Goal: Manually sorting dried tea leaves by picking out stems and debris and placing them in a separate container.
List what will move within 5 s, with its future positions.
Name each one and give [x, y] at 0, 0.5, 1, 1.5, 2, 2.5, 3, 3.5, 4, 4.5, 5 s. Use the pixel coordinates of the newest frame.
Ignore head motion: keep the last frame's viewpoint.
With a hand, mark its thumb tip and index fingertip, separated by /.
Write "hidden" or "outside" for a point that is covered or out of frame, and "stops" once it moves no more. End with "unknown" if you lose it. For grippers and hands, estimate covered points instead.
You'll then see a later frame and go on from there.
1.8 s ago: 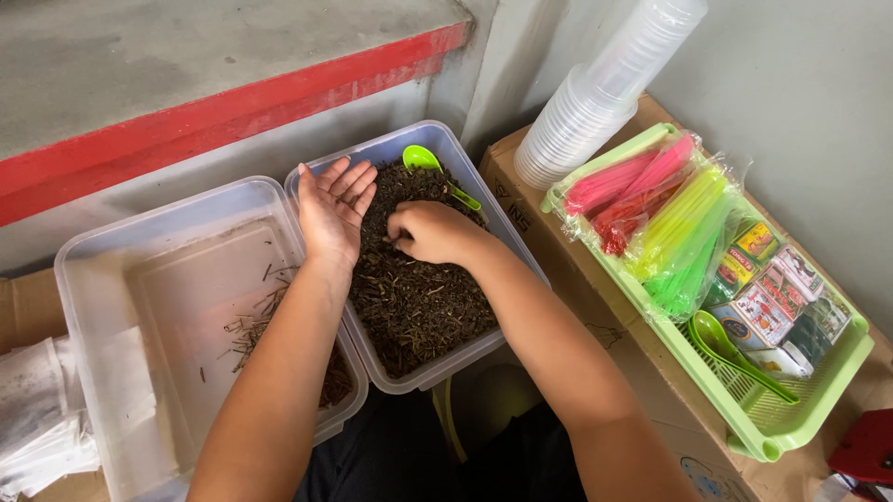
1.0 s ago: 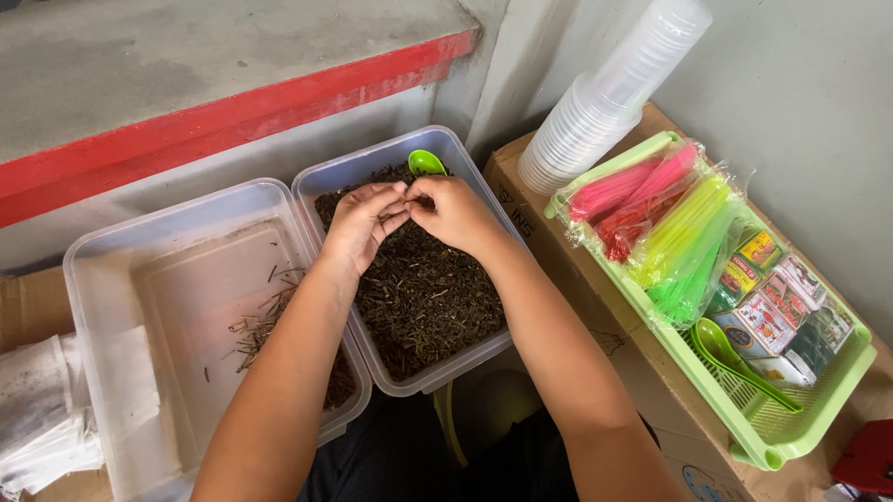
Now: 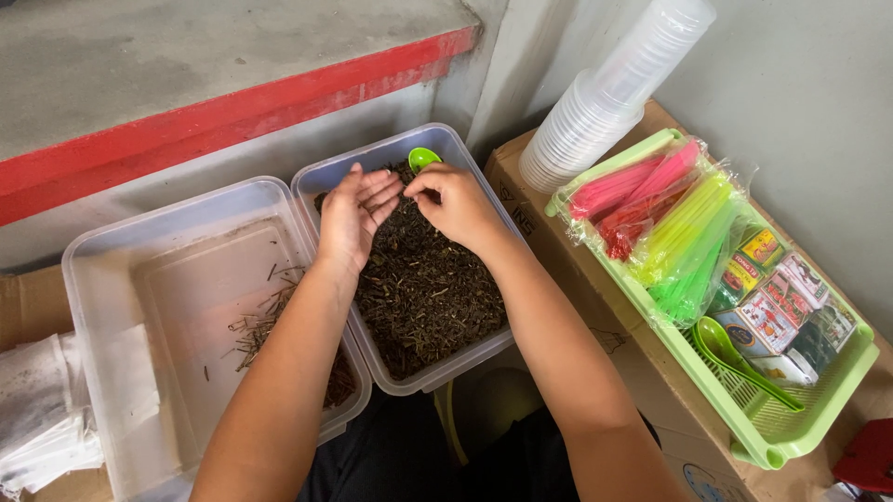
small bunch of tea stems: [366, 208] [355, 209] [356, 208] [358, 210] [366, 215] [349, 209] [346, 210] [348, 211] [350, 209] [327, 197] hidden
left hand: [358, 165]/[389, 171] [339, 163]/[376, 167] [340, 164]/[377, 167] [345, 165]/[382, 170] [353, 170]/[394, 179] [318, 169]/[368, 165] [315, 168]/[360, 165] [317, 170]/[359, 165] [321, 166]/[364, 164] [295, 151]/[341, 142] [313, 275]/[313, 276]
right hand: [414, 196]/[405, 192] [399, 244]/[405, 241] [405, 237]/[408, 236] [405, 211]/[395, 207] [399, 207]/[388, 203] [418, 204]/[402, 203] [385, 276]/[386, 267] [412, 252]/[404, 244] [419, 367]/[406, 272] [419, 372]/[409, 268] [418, 375]/[407, 268]

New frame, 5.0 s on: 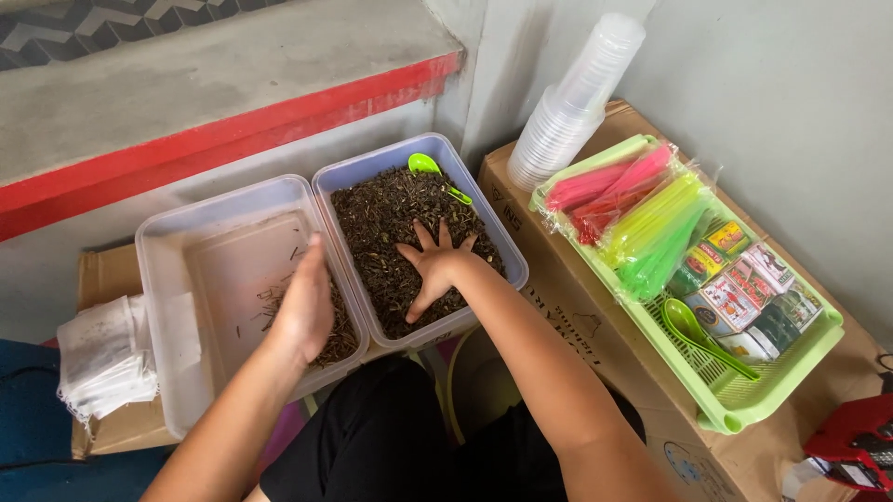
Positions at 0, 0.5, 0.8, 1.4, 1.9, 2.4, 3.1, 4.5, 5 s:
dried tea leaves: [398, 248] [411, 236] [391, 252] [391, 242] [391, 242] [391, 242] [391, 242] [407, 226] [426, 257]
left hand: [314, 228]/[319, 241] [338, 161]/[364, 152] [317, 171]/[346, 156] [309, 181]/[337, 159] [318, 176]/[358, 157] [325, 173]/[364, 159] [348, 176]/[411, 176] [310, 177]/[364, 165] [309, 174]/[362, 164]
right hand: [402, 328]/[400, 247] [408, 312]/[401, 244] [410, 276]/[399, 228] [421, 178]/[410, 186] [445, 263]/[440, 269] [446, 269]/[445, 276] [388, 198]/[380, 196] [400, 196]/[393, 178] [461, 213]/[454, 214]

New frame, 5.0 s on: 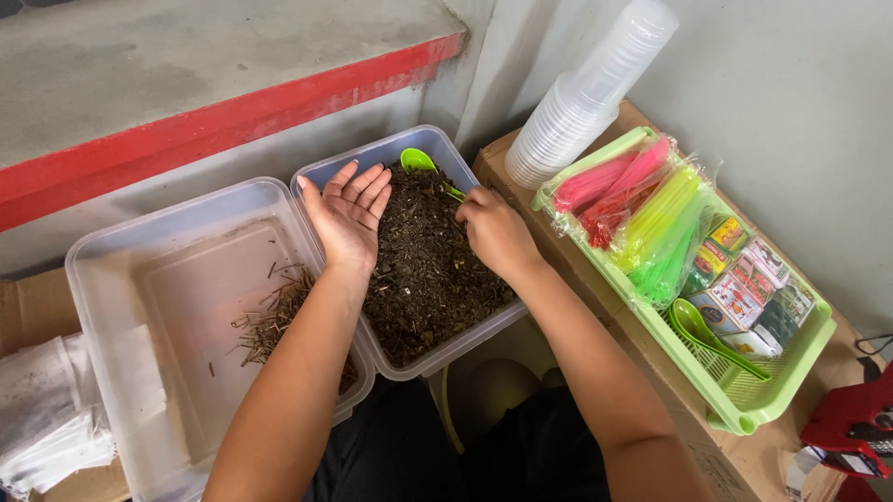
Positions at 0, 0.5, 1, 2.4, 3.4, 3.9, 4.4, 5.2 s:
left hand: [296, 182]/[355, 166] [302, 179]/[363, 166] [308, 176]/[370, 165] [311, 178]/[368, 166] [314, 177]/[369, 166] [317, 177]/[372, 165] [314, 176]/[382, 162] [309, 176]/[379, 162]
right hand: [469, 219]/[460, 221] [475, 216]/[461, 213] [495, 234]/[471, 230] [487, 259]/[481, 256] [479, 239]/[477, 253] [490, 257]/[488, 258] [477, 249]/[480, 250] [481, 245]/[486, 252]

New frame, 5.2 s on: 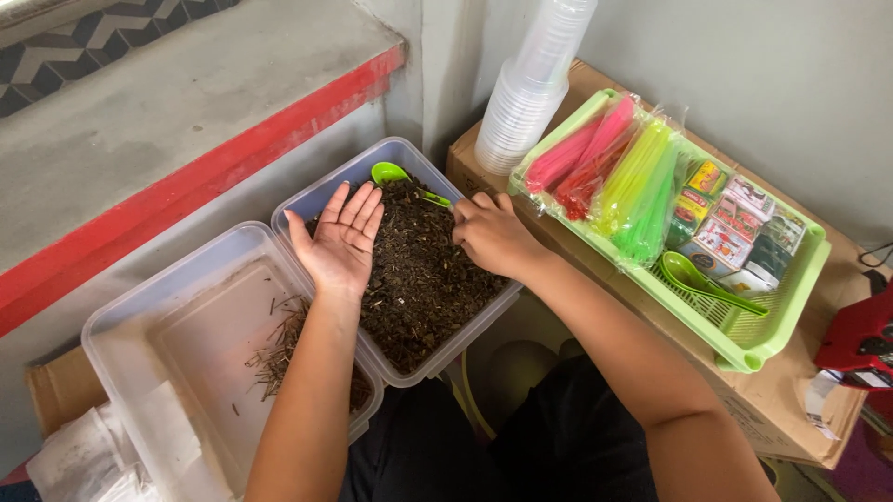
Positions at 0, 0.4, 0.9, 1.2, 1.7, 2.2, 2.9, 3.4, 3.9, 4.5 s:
left hand: [284, 214]/[348, 184] [283, 214]/[346, 186] [287, 212]/[347, 187] [283, 214]/[345, 188] [284, 215]/[346, 189] [284, 215]/[346, 189] [275, 223]/[330, 193] [276, 220]/[331, 193] [276, 221]/[329, 194] [270, 225]/[322, 197]
right hand: [461, 242]/[468, 247] [464, 240]/[449, 240] [478, 230]/[466, 234] [489, 273]/[493, 268] [483, 246]/[481, 243] [441, 325]/[429, 256] [418, 215]/[396, 194] [480, 255]/[467, 242] [440, 314]/[457, 272] [404, 247]/[395, 225]

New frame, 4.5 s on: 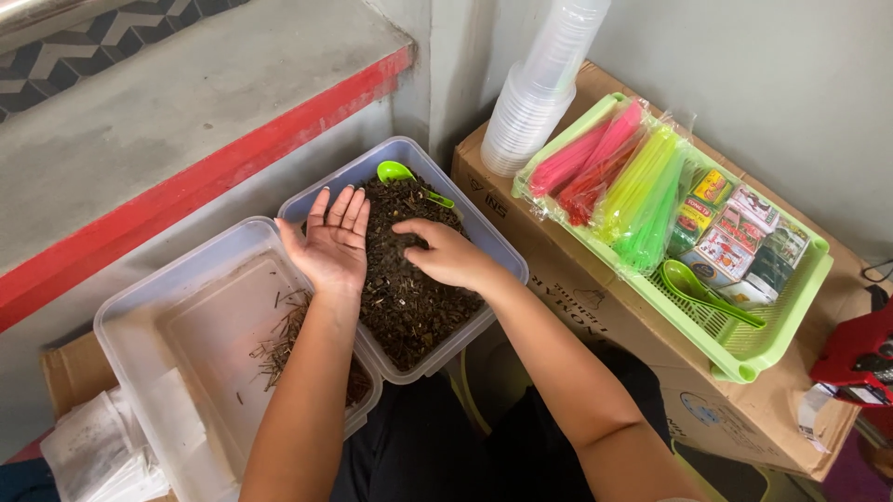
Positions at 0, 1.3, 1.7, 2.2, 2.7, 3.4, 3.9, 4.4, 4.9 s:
dried tea leaves: [412, 276] [411, 260] [417, 258] [409, 257] [409, 257] [409, 257] [409, 257] [405, 269] [416, 264]
right hand: [406, 248]/[398, 225] [419, 320]/[401, 305] [418, 321]/[405, 308] [413, 292]/[406, 291] [419, 268]/[412, 267] [420, 277]/[408, 271] [426, 274]/[405, 272] [409, 313]/[413, 256] [424, 273]/[406, 246]

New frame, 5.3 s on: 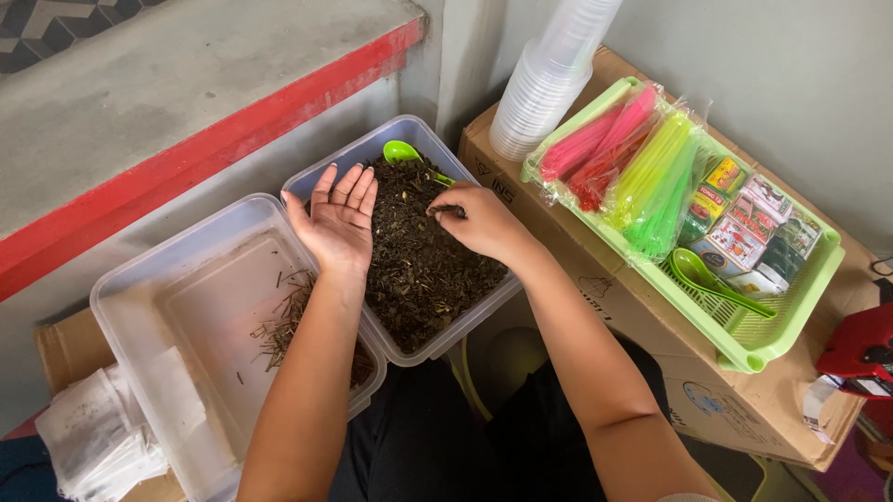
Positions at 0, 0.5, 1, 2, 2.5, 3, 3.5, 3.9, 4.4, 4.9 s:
left hand: [283, 195]/[334, 170] [284, 195]/[336, 170] [289, 191]/[348, 159] [295, 189]/[356, 162] [295, 190]/[355, 163] [296, 189]/[355, 163] [292, 190]/[350, 162] [290, 193]/[347, 163] [290, 192]/[347, 163] [299, 187]/[361, 161]
right hand: [438, 215]/[430, 206] [431, 278]/[440, 285] [424, 261]/[424, 265] [425, 304]/[431, 243] [438, 269]/[429, 238] [455, 209]/[448, 205] [441, 226]/[433, 214] [453, 241]/[441, 241] [446, 243]/[432, 245] [438, 253]/[425, 243]

